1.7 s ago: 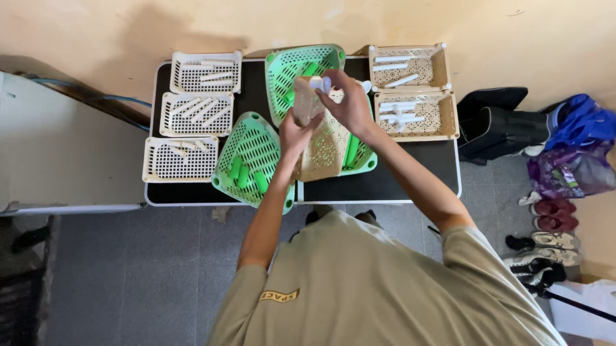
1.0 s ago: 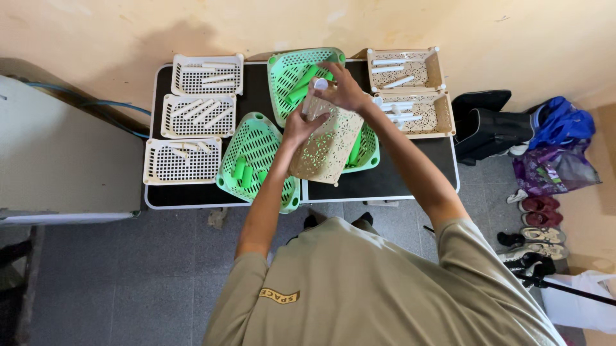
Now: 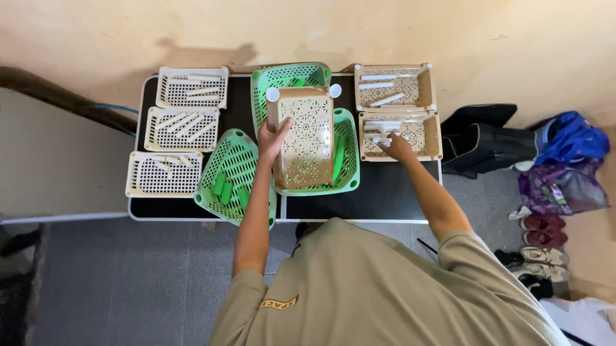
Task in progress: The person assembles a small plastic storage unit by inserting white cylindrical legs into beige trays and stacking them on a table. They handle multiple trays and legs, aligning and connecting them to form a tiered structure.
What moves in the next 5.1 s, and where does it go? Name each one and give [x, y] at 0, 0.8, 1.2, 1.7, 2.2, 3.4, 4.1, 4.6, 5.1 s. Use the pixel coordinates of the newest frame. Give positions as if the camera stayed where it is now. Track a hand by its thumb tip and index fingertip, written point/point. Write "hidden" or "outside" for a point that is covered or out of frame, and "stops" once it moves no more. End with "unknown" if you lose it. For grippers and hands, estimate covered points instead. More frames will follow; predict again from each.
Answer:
beige perforated tray: [304, 137] [263, 111] [251, 126] [243, 130] [253, 131] [269, 104] [266, 91] [258, 92] [257, 97]
short white plastic foot: [335, 90] [220, 55] [214, 63] [207, 60] [223, 64] [231, 44] [217, 32] [202, 36] [204, 40]
short white plastic foot: [383, 140] [385, 138] [341, 116] [309, 137] [322, 135] [332, 96] [333, 74] [325, 70] [325, 78]
short white plastic foot: hidden hidden hidden hidden hidden [379, 127] [327, 139] [304, 147] [304, 150]
left hand: [291, 120]/[284, 120] [223, 116]/[227, 112] [209, 130]/[215, 124] [202, 132]/[206, 124] [214, 131]/[217, 123] [232, 107]/[232, 106] [232, 98]/[231, 91] [225, 102]/[223, 96] [224, 107]/[224, 102]
right hand: [373, 142]/[383, 132] [384, 139]/[386, 127] [340, 126]/[346, 106] [306, 149]/[310, 130] [329, 130]/[319, 132] [375, 122]/[384, 118] [326, 147]/[336, 132] [302, 155]/[300, 137] [301, 158]/[301, 141]

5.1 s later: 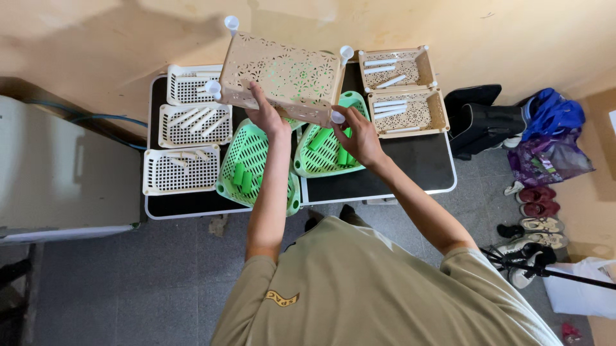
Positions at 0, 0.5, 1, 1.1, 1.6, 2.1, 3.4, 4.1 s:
beige perforated tray: [281, 77] [285, 79] [287, 78] [289, 80] [310, 75] [302, 103] [253, 74] [244, 54]
short white plastic foot: [231, 23] [235, 23] [236, 23] [238, 24] [245, 33] [244, 90] [191, 93] [166, 79]
short white plastic foot: [346, 54] [350, 56] [354, 52] [355, 56] [363, 54] [312, 167] [304, 129] [306, 114]
short white plastic foot: [337, 116] [342, 116] [339, 121] [338, 124] [356, 125] hidden hidden hidden
white cylindrical leg: hidden hidden hidden hidden hidden [410, 121] [397, 78] [361, 91]
left hand: [252, 86]/[247, 85] [256, 87]/[251, 86] [260, 91]/[255, 88] [261, 93]/[255, 90] [279, 101]/[294, 101] [282, 109]/[288, 106] [244, 93]/[232, 102] [239, 81]/[220, 84]
right hand: [333, 126]/[334, 107] [337, 124]/[340, 110] [343, 118]/[340, 118] [343, 118]/[331, 120] [349, 128]/[355, 114] [359, 144]/[364, 114] [392, 97]/[392, 96] [347, 104]/[350, 93]

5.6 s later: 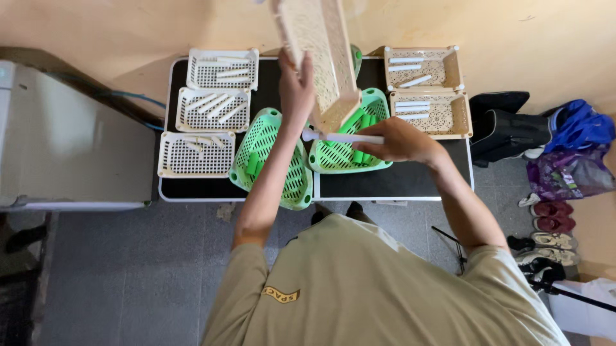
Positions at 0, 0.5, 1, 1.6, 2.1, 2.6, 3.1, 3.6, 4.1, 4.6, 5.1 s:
beige perforated tray: [320, 56] [335, 82] [317, 112] [308, 138] [319, 116] [323, 87] [308, 79] [292, 66] [308, 39] [320, 47] [340, 44]
short white plastic foot: hidden [348, 15] [339, 52] hidden hidden hidden hidden hidden hidden hidden hidden
short white plastic foot: [309, 135] [309, 122] [316, 110] [319, 114] [334, 84] [275, 73] [266, 69] [257, 65] [246, 60] [258, 62] [310, 43]
white cylindrical leg: [354, 138] [351, 132] [346, 125] [339, 129] [360, 110] [329, 84] [231, 81] [231, 68] [288, 21] [319, 46] [388, 64]
white cylindrical leg: hidden hidden hidden [418, 113] [418, 113] [406, 110] [400, 109] [411, 107] [383, 98] [358, 128] [344, 135]
left hand: [307, 57]/[292, 44] [314, 54]/[326, 60] [321, 63]/[350, 80] [328, 73]/[354, 90] [327, 87]/[316, 57] [304, 108]/[292, 89] [268, 111]/[271, 103] [263, 96]/[256, 91] [295, 66]/[268, 60] [308, 78]/[282, 65] [343, 80]/[309, 52]
right hand: [356, 150]/[354, 143] [354, 144]/[350, 133] [347, 134]/[348, 129] [341, 136]/[345, 146] [361, 119]/[364, 132] [404, 65]/[383, 77] [408, 118]/[407, 100] [409, 108]/[415, 103] [370, 108]/[368, 100] [344, 131]/[348, 123] [352, 143]/[350, 144]

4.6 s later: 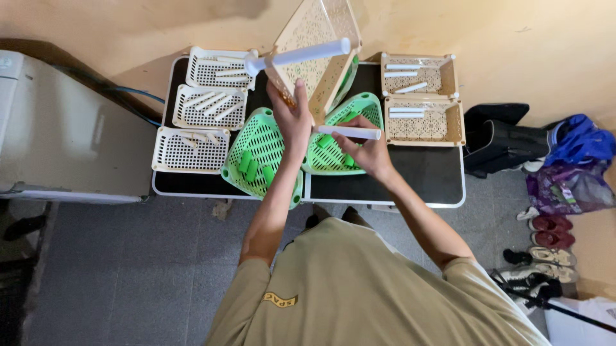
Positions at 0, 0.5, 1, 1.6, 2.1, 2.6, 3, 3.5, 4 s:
beige perforated tray: [314, 53] [332, 51] [324, 114] [318, 131] [306, 130] [333, 94] [306, 104] [300, 90] [290, 76]
short white plastic foot: [252, 65] [302, 49] [346, 63] [347, 83] [337, 78] [366, 57] hidden hidden hidden
short white plastic foot: hidden hidden [314, 123] [313, 125] [307, 104] [338, 65] [253, 69] [237, 79] [221, 57]
white cylindrical leg: [310, 53] [375, 71] [385, 93] [379, 113] [369, 104] [388, 82] [329, 29] [285, 3] outside
white cylindrical leg: [349, 133] [336, 139] [337, 140] [327, 138] [329, 123] [376, 107] [265, 51] [230, 43] [217, 16]
white cylindrical leg: [406, 115] [406, 115] [406, 115] [406, 115] [406, 115] [406, 115] [406, 115] [397, 120] [417, 82]
left hand: [301, 83]/[276, 70] [334, 86]/[302, 58] [321, 89]/[332, 78] [318, 94]/[339, 104] [306, 70]/[321, 65] [314, 120]/[309, 99] [290, 113]/[285, 109] [294, 108]/[288, 100] [278, 97]/[269, 88]
right hand: [336, 135]/[340, 128] [343, 148]/[342, 148] [343, 153]/[345, 159] [333, 148]/[340, 165] [336, 130]/[348, 148] [395, 82]/[379, 110] [407, 100]/[410, 92] [404, 121]/[402, 113] [423, 85]/[411, 84]

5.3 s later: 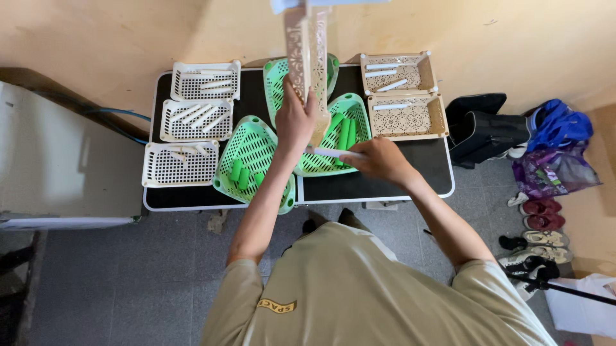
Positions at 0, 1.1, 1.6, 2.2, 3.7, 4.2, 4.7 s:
beige perforated tray: [308, 67] [305, 137] [303, 154] [317, 77] [284, 58] [290, 60] [292, 61]
short white plastic foot: hidden [256, 158] [251, 164] hidden [297, 138] [297, 138] hidden
white cylindrical leg: hidden [316, 163] [311, 190] [346, 78] outside [367, 18] [366, 21]
white cylindrical leg: hidden [350, 128] [358, 88] [369, 30] outside hidden hidden
white cylindrical leg: [337, 154] [325, 134] [327, 141] [341, 110] [218, 88] [252, 71] [278, 72]
white cylindrical leg: [391, 107] [391, 107] [391, 107] [391, 107] [411, 87] [348, 115] [337, 136]
left hand: [310, 88]/[286, 71] [313, 97]/[325, 108] [312, 102]/[323, 115] [318, 132]/[288, 94] [265, 108]/[269, 102] [279, 105]/[276, 97] [285, 101]/[274, 90]
right hand: [345, 160]/[352, 161] [332, 144]/[340, 158] [332, 140]/[337, 157] [349, 121]/[344, 129] [425, 78]/[437, 49] [354, 117]/[374, 91] [340, 139]/[354, 123]

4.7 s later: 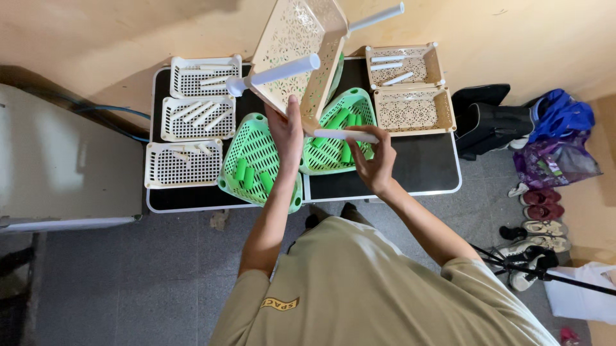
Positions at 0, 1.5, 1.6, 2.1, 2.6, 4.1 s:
beige perforated tray: [298, 58] [317, 137] [317, 137] [310, 150] [335, 82] [294, 137]
beige perforated tray: [414, 111] [414, 111] [414, 111] [414, 111] [414, 111] [421, 131]
short white plastic foot: hidden [305, 137] [305, 139] [303, 140] [312, 87] [234, 145]
white cylindrical leg: [376, 16] [282, 206] [282, 208] [274, 228] [338, 173] [344, 164]
white cylindrical leg: hidden [313, 170] [312, 171] [302, 191] [352, 121] [362, 117]
white cylindrical leg: [285, 70] [374, 132] [373, 135] [365, 146] [403, 47] [267, 69]
white cylindrical leg: [346, 136] [324, 159] [324, 162] [323, 162] [345, 103] [226, 110]
left hand: [292, 99]/[280, 88] [338, 96]/[362, 101] [337, 98]/[362, 101] [329, 92]/[353, 96] [330, 131]/[302, 96] [295, 153]/[279, 151]
right hand: [349, 138]/[364, 123] [331, 168]/[335, 185] [330, 170]/[333, 187] [330, 168]/[337, 187] [360, 108]/[371, 130] [418, 154]/[418, 145]

